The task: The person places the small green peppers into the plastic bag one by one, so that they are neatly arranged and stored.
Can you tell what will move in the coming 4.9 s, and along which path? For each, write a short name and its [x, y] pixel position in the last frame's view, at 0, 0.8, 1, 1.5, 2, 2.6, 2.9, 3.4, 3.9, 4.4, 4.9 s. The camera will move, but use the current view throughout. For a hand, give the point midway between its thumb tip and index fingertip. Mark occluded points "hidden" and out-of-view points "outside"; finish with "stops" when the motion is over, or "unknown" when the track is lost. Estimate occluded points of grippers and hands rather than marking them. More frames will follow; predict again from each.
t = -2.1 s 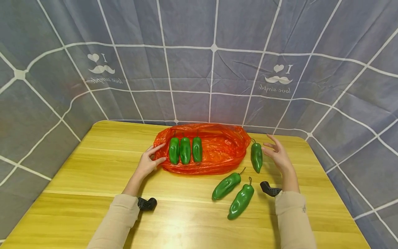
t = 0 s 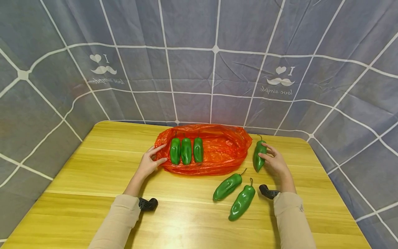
small green pepper: [259, 156] [250, 143] [243, 142] [224, 148] [214, 150] [210, 149] [208, 149] stops
right hand: [259, 149] [249, 136] [242, 137] [221, 142] [209, 144] [205, 144] [204, 146] [202, 146] [203, 146] [214, 138] [237, 143]

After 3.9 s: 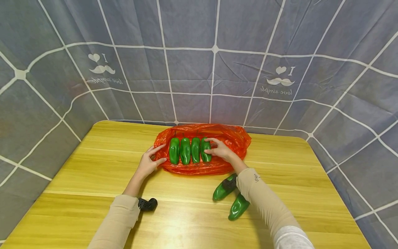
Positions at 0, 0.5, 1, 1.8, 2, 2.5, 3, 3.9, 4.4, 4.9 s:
small green pepper: [239, 205] [239, 205] [239, 205] [239, 205] [239, 205] [239, 205] [242, 202] [249, 197] [250, 194] [253, 186]
right hand: [202, 146] [214, 137] [237, 143] [260, 179] [258, 185] [250, 192] [246, 192] [250, 189] [250, 188] [253, 180]

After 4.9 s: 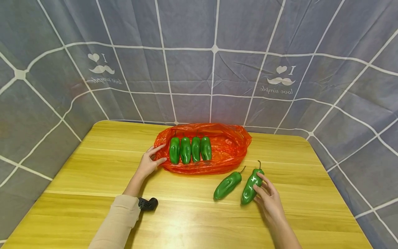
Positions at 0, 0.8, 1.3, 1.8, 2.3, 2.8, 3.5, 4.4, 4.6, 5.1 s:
small green pepper: [252, 186] [232, 153] [222, 149] [218, 146] stops
right hand: [253, 180] [231, 144] [220, 140] [216, 139] [213, 142] [212, 144] [216, 139] [244, 161] [244, 171] [233, 181]

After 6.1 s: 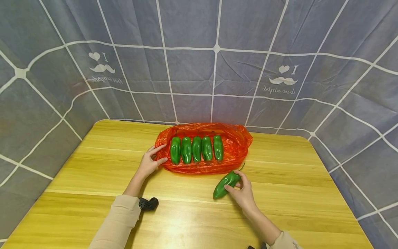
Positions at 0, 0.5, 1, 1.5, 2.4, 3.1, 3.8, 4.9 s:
small green pepper: [226, 184] [228, 183] [230, 183] [236, 180] [229, 153] [226, 151] stops
right hand: [227, 180] [229, 179] [230, 178] [236, 174] [226, 146] [222, 143] stops

